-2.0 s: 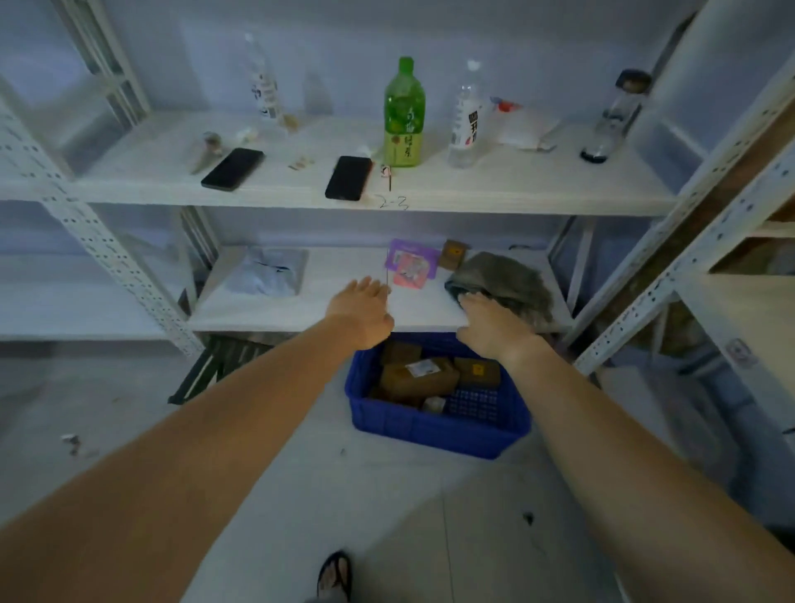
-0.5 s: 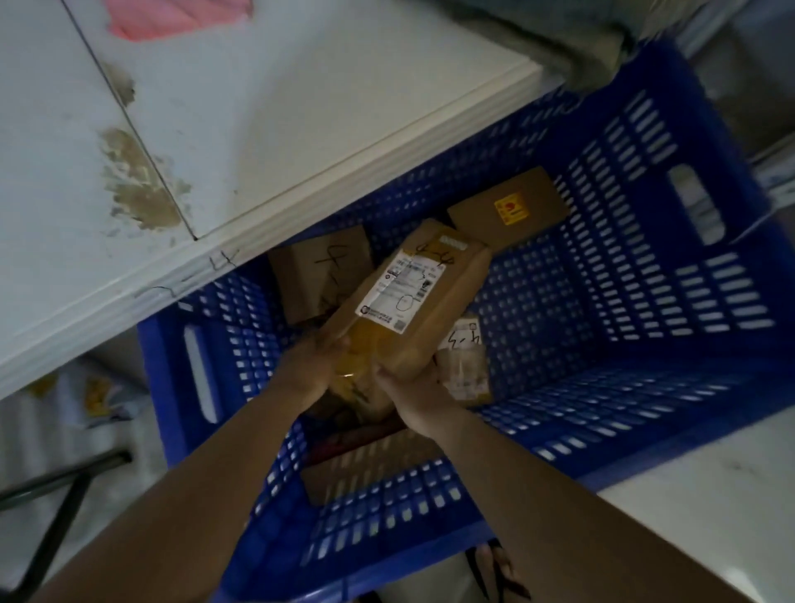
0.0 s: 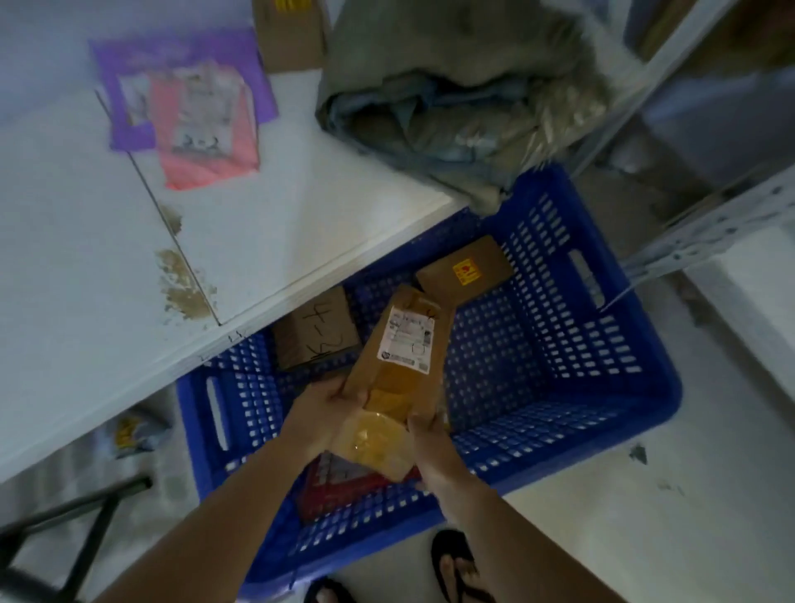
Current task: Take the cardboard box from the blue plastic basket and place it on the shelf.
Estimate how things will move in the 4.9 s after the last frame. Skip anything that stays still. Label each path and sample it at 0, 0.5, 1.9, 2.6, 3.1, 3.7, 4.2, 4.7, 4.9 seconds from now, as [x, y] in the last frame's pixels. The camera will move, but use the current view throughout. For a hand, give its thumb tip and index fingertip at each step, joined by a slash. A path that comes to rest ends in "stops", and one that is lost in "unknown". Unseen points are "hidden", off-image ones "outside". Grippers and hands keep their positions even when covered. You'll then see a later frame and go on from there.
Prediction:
tall cardboard box marked 4-4: [395, 379] [741, 440] hidden hidden hidden hidden hidden hidden hidden
left hand: [365, 389]/[367, 388] [611, 579]/[612, 542] unknown
right hand: [411, 403]/[422, 400] [639, 542]/[649, 482] unknown

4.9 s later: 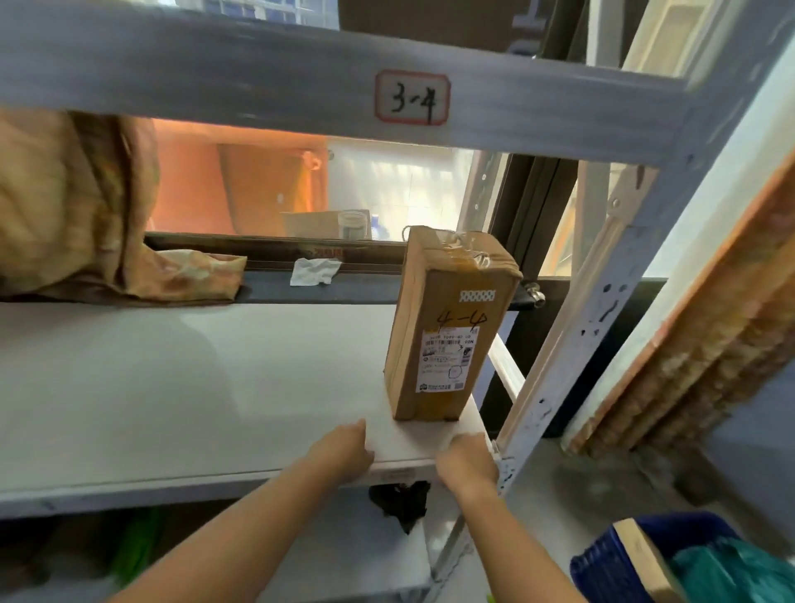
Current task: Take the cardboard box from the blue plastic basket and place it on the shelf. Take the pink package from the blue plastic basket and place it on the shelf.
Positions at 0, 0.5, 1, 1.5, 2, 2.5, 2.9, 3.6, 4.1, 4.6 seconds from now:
left hand: [372, 446]/[363, 417] outside unknown
right hand: [454, 448]/[454, 441] outside unknown

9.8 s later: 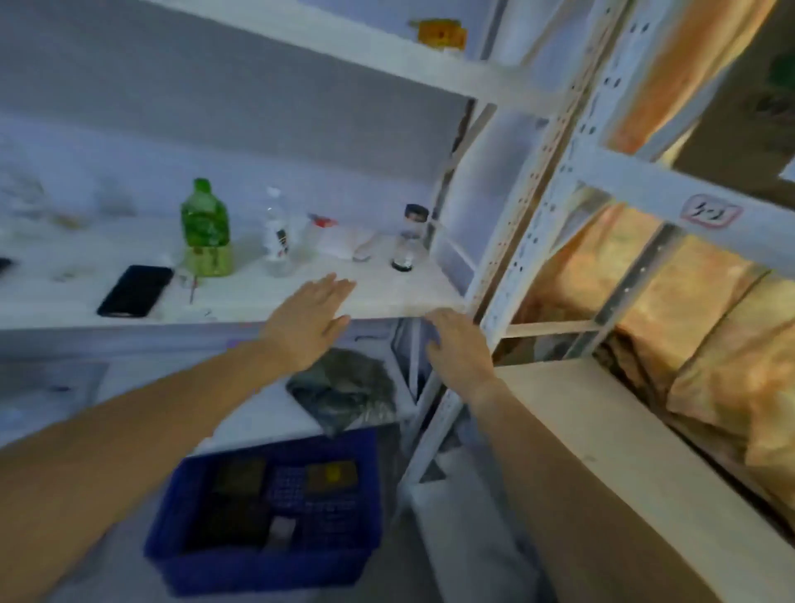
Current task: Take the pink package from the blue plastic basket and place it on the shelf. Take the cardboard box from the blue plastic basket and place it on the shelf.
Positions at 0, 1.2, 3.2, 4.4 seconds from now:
flat cardboard box with yellow sticker marked 2-3: hidden [211, 523] [259, 368] hidden
left hand: [344, 314]/[348, 277] [190, 518]/[197, 500] [226, 385]/[236, 381] outside
right hand: [432, 336]/[424, 316] [246, 519]/[243, 515] [268, 383]/[272, 389] unknown

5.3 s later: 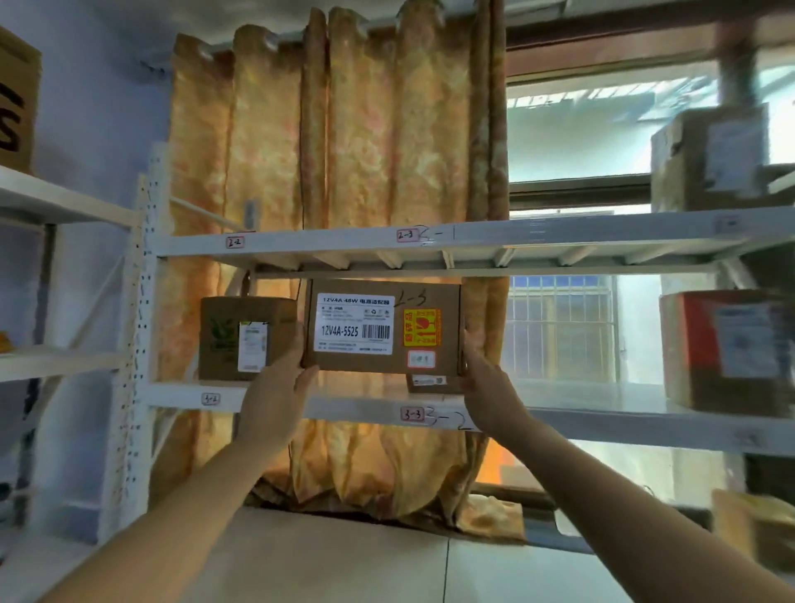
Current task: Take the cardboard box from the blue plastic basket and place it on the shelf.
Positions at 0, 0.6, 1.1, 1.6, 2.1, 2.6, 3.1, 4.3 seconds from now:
flat cardboard box with yellow sticker marked 2-3: [384, 327] [414, 328] [403, 241] [417, 166] [424, 196] [428, 205] [421, 209] [421, 209]
left hand: [314, 363]/[298, 317] [360, 359]/[342, 312] [354, 264]/[337, 219] [384, 200]/[362, 163] [389, 209]/[395, 207] [396, 214]/[398, 225] [309, 265]/[305, 237] outside
right hand: [450, 369]/[449, 319] [473, 370]/[472, 319] [448, 279]/[444, 252] [463, 185]/[461, 172] [460, 209]/[465, 194] [468, 213]/[473, 217] [359, 254]/[343, 230] outside

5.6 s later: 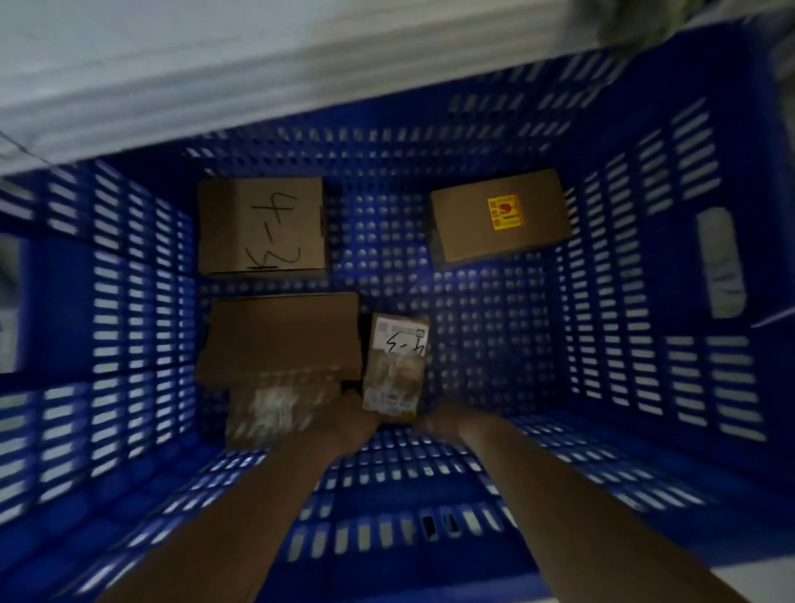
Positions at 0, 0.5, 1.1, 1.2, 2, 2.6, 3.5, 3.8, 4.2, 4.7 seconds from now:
small taped cardboard box marked 4-3: [396, 367] [450, 341] hidden hidden hidden hidden hidden hidden hidden hidden
left hand: [384, 409]/[385, 406] [441, 388]/[432, 376] unknown
right hand: [410, 427]/[418, 412] [466, 349]/[498, 324] unknown

